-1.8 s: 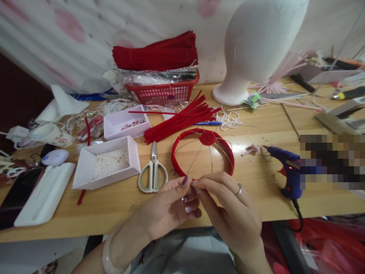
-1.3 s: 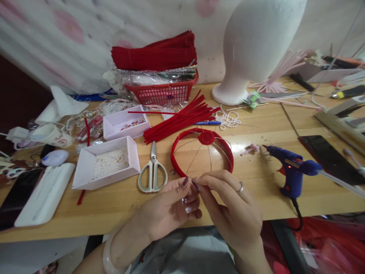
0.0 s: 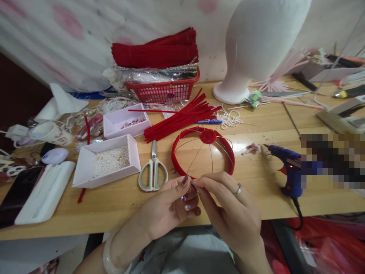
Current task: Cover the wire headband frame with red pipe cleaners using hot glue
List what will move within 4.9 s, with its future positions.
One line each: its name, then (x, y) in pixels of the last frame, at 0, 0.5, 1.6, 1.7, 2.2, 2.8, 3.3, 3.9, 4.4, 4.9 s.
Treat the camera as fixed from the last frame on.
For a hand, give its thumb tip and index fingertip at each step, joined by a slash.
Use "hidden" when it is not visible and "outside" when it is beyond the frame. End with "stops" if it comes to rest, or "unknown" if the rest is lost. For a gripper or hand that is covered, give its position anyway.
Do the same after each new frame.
red wire headband frame: (203, 154) (203, 154) (203, 154) (203, 154) (203, 154) (203, 154) (203, 154) (203, 154) (203, 154) (193, 161)
left hand: (191, 178)/(190, 188) (191, 178)/(189, 189) (160, 204)/(162, 225) (161, 209)/(161, 228) (167, 182)/(168, 214) (194, 186)/(180, 225) (193, 183)/(175, 229) (159, 176)/(157, 192) (158, 175)/(153, 206) (178, 189)/(177, 174)
right hand: (201, 187)/(192, 185) (202, 186)/(193, 185) (214, 195)/(208, 195) (213, 195)/(207, 194) (211, 194)/(204, 192) (210, 192)/(193, 187) (207, 194)/(191, 190) (237, 171)/(238, 174) (228, 172)/(222, 170) (207, 184)/(202, 183)

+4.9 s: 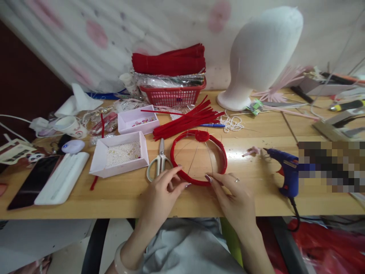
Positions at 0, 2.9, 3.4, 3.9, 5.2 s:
left hand: (184, 182)/(183, 169) (176, 159)/(187, 155) (182, 149)/(186, 148) (183, 134)/(191, 135) (156, 86)/(157, 91)

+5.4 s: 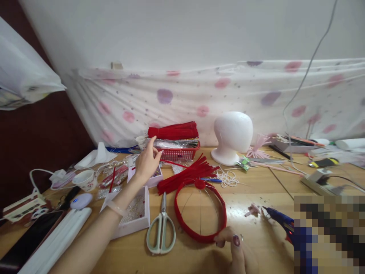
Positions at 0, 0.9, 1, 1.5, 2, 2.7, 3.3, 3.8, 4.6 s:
red wire headband frame: (200, 209) (200, 209) (200, 209) (200, 209) (200, 209) (200, 209) (207, 201) (204, 198) (205, 196)
blue hot glue gun: (292, 228) (292, 228) (292, 228) (292, 228) (292, 228) outside outside outside (253, 271)
single long red pipe cleaner: (171, 162) (179, 183) (181, 207) (186, 258) stops
left hand: (160, 150)/(159, 143) (168, 178)/(168, 181) (171, 194)/(171, 195) (176, 228)/(179, 226) (172, 222)/(174, 221) (206, 210)/(210, 211) (217, 226)/(219, 225) (217, 223)/(215, 227) (216, 223)/(216, 225)
right hand: (234, 235)/(218, 247) (232, 245)/(226, 248) (237, 252)/(236, 250) (238, 252)/(235, 256) unknown

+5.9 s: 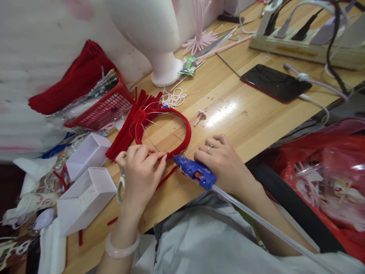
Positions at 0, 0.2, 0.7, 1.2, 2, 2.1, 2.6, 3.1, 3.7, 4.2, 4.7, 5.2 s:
red wire headband frame: (163, 132) (164, 132) (164, 133) (165, 134) (167, 134) (166, 135) (167, 140) stops
blue hot glue gun: (197, 172) (198, 169) (205, 166) (254, 109) (239, 92) stops
left hand: (163, 154)/(163, 157) (163, 154)/(164, 157) (164, 155)/(166, 158) (164, 155)/(168, 158) (161, 155)/(165, 158) (159, 156)/(162, 159) (143, 166)/(148, 168) (141, 167)/(148, 168) (141, 170)/(148, 166) (143, 170)/(149, 166) (152, 177)/(148, 166) (151, 175)/(148, 165)
right hand: (192, 169)/(197, 167) (193, 166)/(199, 165) (197, 164)/(205, 164) (229, 110)/(239, 120) (192, 139)/(189, 129) (181, 144)/(174, 141) (172, 160)/(162, 164) (172, 160)/(164, 161) (159, 163)/(156, 164) (171, 163)/(162, 167) (158, 171)/(147, 171) (157, 167)/(154, 174)

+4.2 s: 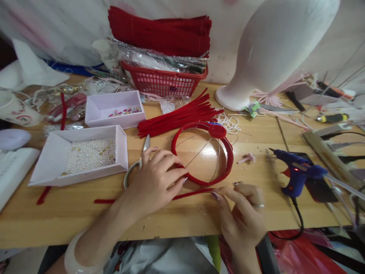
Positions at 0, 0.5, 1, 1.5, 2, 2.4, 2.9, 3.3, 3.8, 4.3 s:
left hand: (184, 175)/(188, 173) (194, 191)/(187, 173) (192, 187)/(188, 172) (190, 184)/(188, 173) (185, 177)/(188, 173) (185, 178)/(187, 173) (183, 178)/(187, 173) stops
right hand: (222, 191)/(217, 191) (219, 197)/(211, 190) (210, 188)/(202, 191) (227, 190)/(222, 199) (275, 182)/(272, 182) (264, 177)/(258, 180) (288, 176)/(265, 198) outside outside/(350, 253) (329, 231)/(320, 230)

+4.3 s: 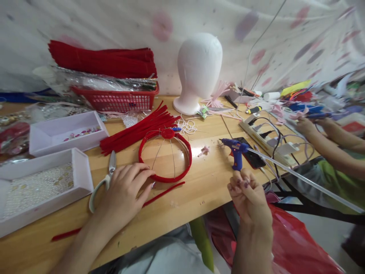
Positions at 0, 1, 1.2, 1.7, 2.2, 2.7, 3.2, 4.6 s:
left hand: (149, 181)/(154, 175) (147, 180)/(155, 174) (145, 180)/(156, 173) (146, 173)/(151, 168) (149, 171)/(153, 171) (149, 171)/(154, 171) (151, 171)/(153, 172) (98, 184)/(106, 195)

